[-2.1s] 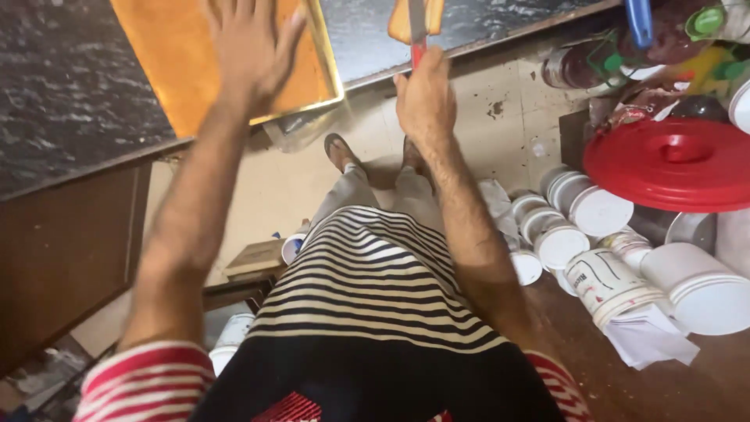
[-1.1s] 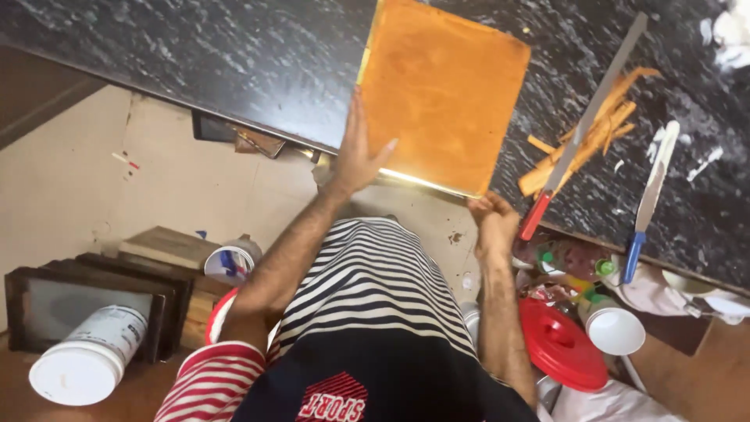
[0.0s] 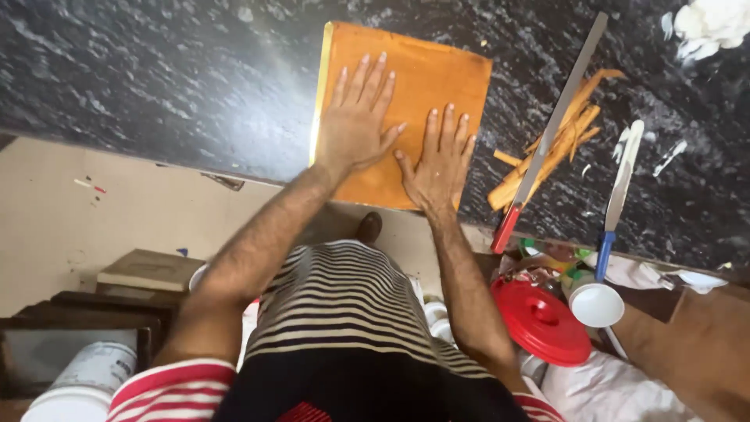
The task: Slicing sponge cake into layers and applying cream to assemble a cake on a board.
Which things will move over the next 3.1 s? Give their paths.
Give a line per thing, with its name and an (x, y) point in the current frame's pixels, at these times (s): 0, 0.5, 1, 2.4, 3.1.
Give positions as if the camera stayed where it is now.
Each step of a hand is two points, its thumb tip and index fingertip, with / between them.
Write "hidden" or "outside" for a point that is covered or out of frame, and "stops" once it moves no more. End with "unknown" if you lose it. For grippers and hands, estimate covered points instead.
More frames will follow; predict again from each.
square sponge cake with gold board: (401, 115) (386, 110) (383, 121) (227, 120) (285, 111)
long red-handled knife: (551, 131) (551, 131) (551, 131) (551, 131) (508, 118)
left hand: (406, 124)/(391, 69) (261, 171)/(268, 177) (285, 187)/(317, 200) (145, 226)/(192, 195) (322, 219)/(344, 221)
right hand: (402, 147)/(441, 107) (304, 110)/(328, 48) (333, 86)/(355, 30) (490, 164)/(500, 143) (435, 224)/(462, 205)

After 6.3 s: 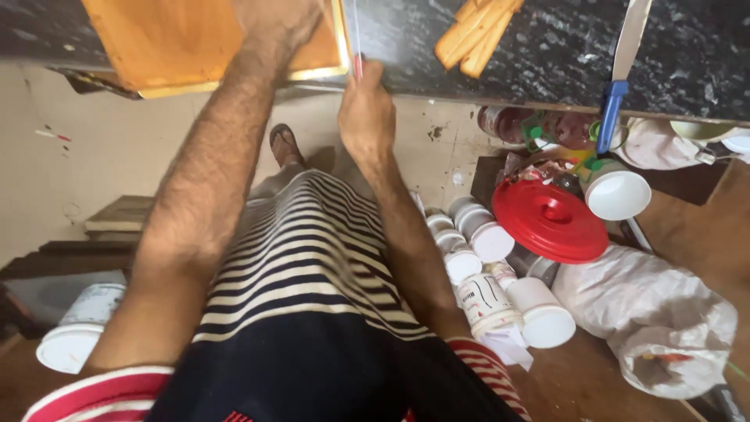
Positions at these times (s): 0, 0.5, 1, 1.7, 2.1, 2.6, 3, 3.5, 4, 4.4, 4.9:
square sponge cake with gold board: hidden (208, 19) (216, 18) (231, 18) (191, 51) outside outside outside outside outside (93, 53)
long red-handled knife: (355, 29) (344, 61) (343, 65) outside stops
right hand: (349, 91)/(363, 86) (344, 120)/(360, 104) (345, 147)/(357, 139) (366, 64)/(391, 24) (329, 67)/(339, 27) outside unknown

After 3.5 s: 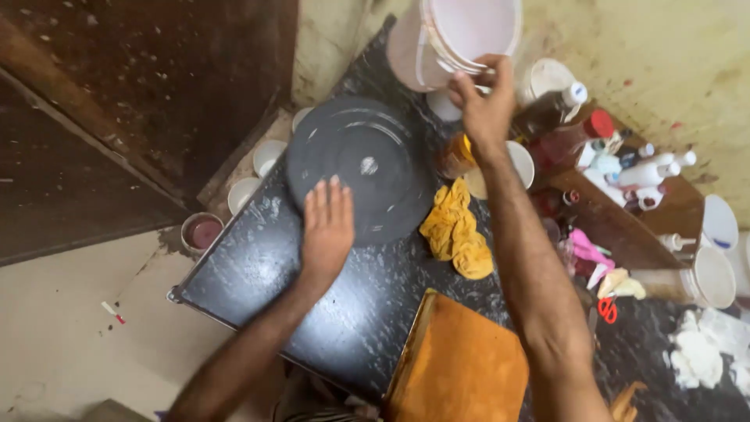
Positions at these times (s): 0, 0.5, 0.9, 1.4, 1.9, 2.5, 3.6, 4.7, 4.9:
square sponge cake with gold board: (459, 366) (459, 366) (459, 366) outside outside outside (357, 329) hidden hidden
long red-handled knife: (610, 416) (610, 416) (610, 416) (610, 416) (610, 416) (610, 416) (610, 416) outside outside
white plastic bucket with handle: (455, 38) (410, 94) hidden hidden hidden hidden hidden hidden hidden
round dark cake turntable: (363, 170) (334, 232) (387, 287) (387, 287) (387, 287) (387, 287) hidden hidden hidden
yellow cloth: (456, 230) (456, 230) (456, 230) (456, 230) (456, 230) (456, 230) (485, 294) (527, 339) (527, 339)
left hand: (343, 216)/(347, 188) (408, 302)/(386, 242) (260, 270)/(210, 249) outside/(404, 415) (527, 396)/(549, 406) outside (261, 369)/(290, 331) (568, 400)/(592, 384) outside
right hand: (459, 75)/(478, 64) (438, 183)/(475, 151) outside outside outside/(605, 406) outside (476, 324)/(479, 314) outside outside

